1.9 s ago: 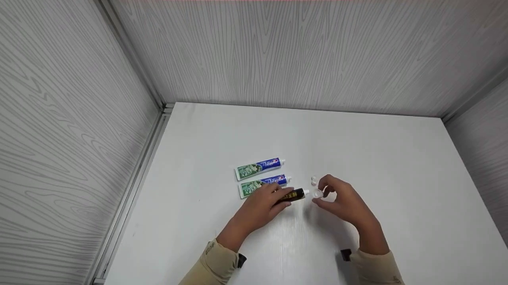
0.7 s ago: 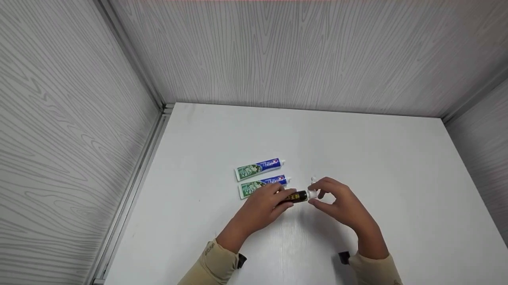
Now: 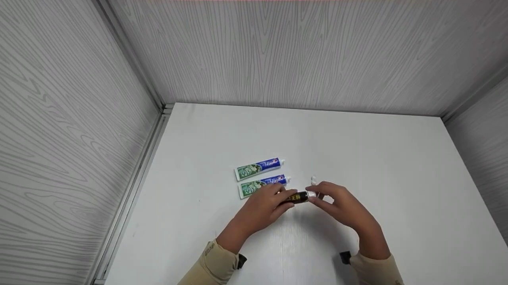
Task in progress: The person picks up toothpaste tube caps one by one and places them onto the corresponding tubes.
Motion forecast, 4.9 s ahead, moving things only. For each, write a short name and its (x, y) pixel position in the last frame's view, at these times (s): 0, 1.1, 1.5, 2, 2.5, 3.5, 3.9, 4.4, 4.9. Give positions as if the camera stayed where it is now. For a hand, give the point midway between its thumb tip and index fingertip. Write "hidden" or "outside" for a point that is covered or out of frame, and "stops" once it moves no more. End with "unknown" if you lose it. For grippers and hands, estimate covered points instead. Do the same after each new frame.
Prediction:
right hand: (303, 192) (311, 196) (311, 196) (309, 192) (311, 187) (311, 199) stops

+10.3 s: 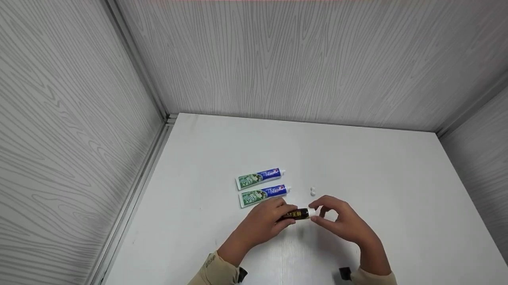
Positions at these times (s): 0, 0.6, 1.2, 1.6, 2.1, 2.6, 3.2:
black toothpaste tube: (294, 215) (291, 220) (287, 224) (285, 226) (283, 224) stops
large white cap: (312, 212) (310, 218) (305, 225) stops
left hand: (294, 212) (291, 217) (286, 222) (284, 222) (283, 221) (282, 210) (272, 192)
right hand: (307, 210) (312, 205) (314, 204) (314, 202) (314, 200) (317, 196) (315, 193)

